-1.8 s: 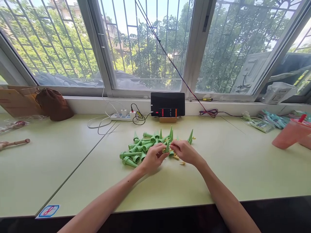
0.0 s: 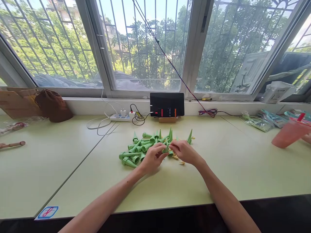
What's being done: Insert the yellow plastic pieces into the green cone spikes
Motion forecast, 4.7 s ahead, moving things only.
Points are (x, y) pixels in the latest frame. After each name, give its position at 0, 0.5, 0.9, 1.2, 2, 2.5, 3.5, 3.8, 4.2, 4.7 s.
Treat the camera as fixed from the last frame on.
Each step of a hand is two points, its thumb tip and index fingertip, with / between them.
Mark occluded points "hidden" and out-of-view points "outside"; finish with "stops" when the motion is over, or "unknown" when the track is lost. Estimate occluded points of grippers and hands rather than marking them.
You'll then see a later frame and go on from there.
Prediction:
green cone spike: (167, 148) (167, 148) (163, 145) (164, 146) (165, 147) (162, 143) (162, 143) (163, 144) (164, 146) (165, 147)
left hand: (169, 153)/(166, 156) (169, 153)/(167, 156) (166, 149)/(167, 150) (167, 151)/(166, 153) (165, 150)/(169, 150) (167, 148)/(165, 148) (167, 149)/(165, 150) (168, 150)/(165, 150) (167, 150)/(168, 151) (168, 151)/(167, 152)
right hand: (171, 146)/(173, 152) (171, 145)/(172, 149) (170, 148)/(168, 147) (170, 148)/(170, 150) (170, 148)/(174, 154) (170, 149)/(167, 147) (170, 146)/(168, 149) (170, 146)/(170, 151) (171, 145)/(174, 153) (170, 145)/(170, 151)

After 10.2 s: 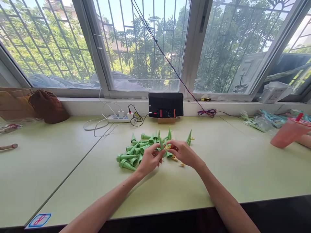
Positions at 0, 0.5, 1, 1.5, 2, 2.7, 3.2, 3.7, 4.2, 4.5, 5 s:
right hand: (169, 150)/(166, 147) (170, 151)/(168, 151) (170, 150)/(169, 154) (170, 150)/(174, 156) (167, 150)/(166, 148) (170, 147)/(175, 154) (169, 147)/(172, 152) (168, 148)/(167, 149) (169, 149)/(172, 155) (170, 150)/(176, 156) (169, 148)/(167, 148)

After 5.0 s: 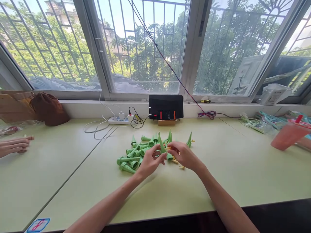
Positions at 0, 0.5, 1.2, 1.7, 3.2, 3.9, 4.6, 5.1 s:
green cone spike: (162, 146) (161, 146) (166, 152) (163, 146) stops
right hand: (169, 150)/(168, 150) (170, 151)/(168, 151) (171, 150)/(177, 157) stops

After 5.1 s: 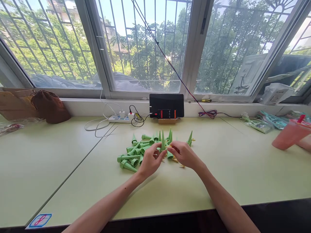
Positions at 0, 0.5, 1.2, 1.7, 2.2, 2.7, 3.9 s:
left hand: (167, 152)/(166, 147) (167, 154)/(166, 149) (168, 153)/(166, 150) (168, 151)/(164, 152) (165, 152)/(167, 147) (162, 145)/(161, 149) (164, 146)/(166, 158)

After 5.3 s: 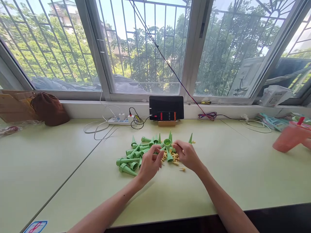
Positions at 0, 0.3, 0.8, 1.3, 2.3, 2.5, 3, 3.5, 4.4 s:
green cone spike: (167, 144) (162, 150) (165, 153) (164, 149) (165, 147) (165, 148) (165, 150) (165, 151) (166, 156)
small yellow plastic piece: (173, 145) (168, 150) (169, 150) (169, 150) (171, 147) (170, 148) (169, 149) (170, 150) hidden
left hand: (165, 151)/(164, 152) (160, 146)/(166, 163) (162, 150)/(165, 162) (164, 155)/(166, 154) (162, 149)/(163, 148) (162, 146)/(163, 163) (163, 148)/(167, 164) (165, 150)/(168, 163) (168, 158)/(166, 159)
right hand: (174, 145)/(175, 152) (170, 150)/(171, 157) (171, 150)/(174, 158) (171, 151)/(175, 157) (173, 147)/(173, 153) (172, 147)/(173, 154) (171, 149)/(171, 155) stops

